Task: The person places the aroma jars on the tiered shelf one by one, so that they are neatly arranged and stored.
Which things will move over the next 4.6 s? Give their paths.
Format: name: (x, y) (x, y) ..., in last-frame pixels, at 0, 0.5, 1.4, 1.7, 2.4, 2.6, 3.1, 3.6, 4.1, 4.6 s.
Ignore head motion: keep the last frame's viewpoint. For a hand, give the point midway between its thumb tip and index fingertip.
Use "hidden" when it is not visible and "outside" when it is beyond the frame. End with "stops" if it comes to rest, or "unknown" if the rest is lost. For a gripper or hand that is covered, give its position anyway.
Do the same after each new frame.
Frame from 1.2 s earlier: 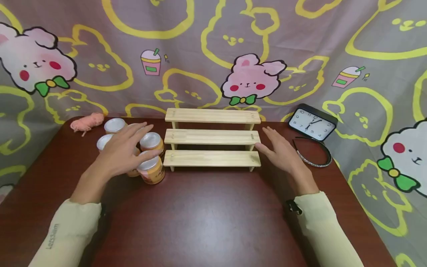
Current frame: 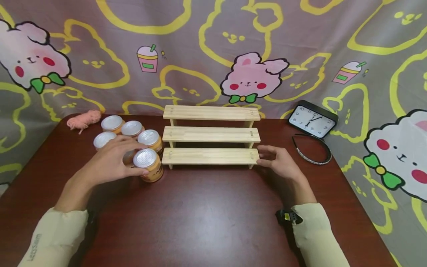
orange aroma jar with silver lid: (149, 165) (149, 165) (153, 158) (158, 149) (170, 140) (174, 137) (185, 136) (194, 130) (205, 124) (215, 119)
left hand: (146, 161) (147, 161) (150, 149) (155, 141) (169, 129) (172, 126) (184, 124) (195, 119) (207, 114) (217, 108)

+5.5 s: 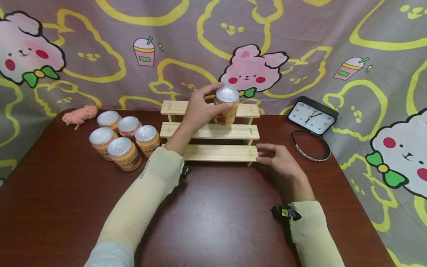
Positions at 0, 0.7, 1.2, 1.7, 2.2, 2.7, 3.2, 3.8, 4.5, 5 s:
orange aroma jar with silver lid: (226, 106) (234, 103) (238, 100) (240, 97) stops
left hand: (229, 93) (239, 91) (241, 88) (243, 86) (245, 84) (243, 83) (235, 81) (220, 81) (205, 86) (190, 91)

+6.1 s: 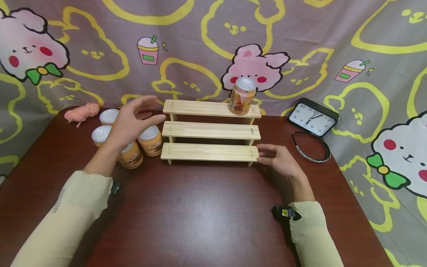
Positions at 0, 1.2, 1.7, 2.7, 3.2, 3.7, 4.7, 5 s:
orange aroma jar with silver lid: (151, 141) (151, 141) (150, 140) (150, 140) (150, 133) (148, 126) (157, 119) (165, 114)
left hand: (160, 106) (153, 131) (154, 133) (153, 134) (152, 126) (147, 116) (155, 107) (161, 102)

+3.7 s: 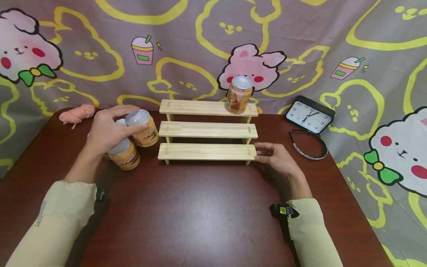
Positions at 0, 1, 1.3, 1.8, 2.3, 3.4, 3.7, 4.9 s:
orange aroma jar with silver lid: (143, 129) (151, 120) (157, 116) (167, 106) (174, 100) (184, 94) stops
left hand: (143, 118) (151, 108) (157, 103) (167, 93) (176, 86) (188, 80) (190, 78) (184, 79)

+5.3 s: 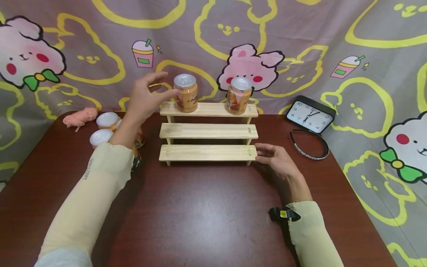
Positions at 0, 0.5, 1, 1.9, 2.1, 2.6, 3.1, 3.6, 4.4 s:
orange aroma jar with silver lid: (134, 159) (134, 159) (134, 159) (134, 159) (134, 159) (122, 153) (126, 154) (129, 152) (136, 143)
left hand: (173, 81) (156, 91) (140, 100) (125, 129) (125, 134) (130, 147) (134, 151) (135, 148) (140, 137)

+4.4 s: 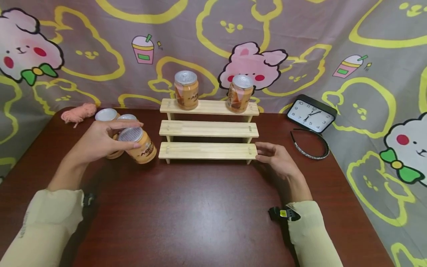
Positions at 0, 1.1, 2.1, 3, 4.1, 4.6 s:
orange aroma jar with silver lid: (138, 145) (163, 131) (195, 124) (219, 120) (232, 120) (235, 119)
left hand: (140, 135) (168, 121) (203, 113) (228, 110) (238, 111) (244, 111)

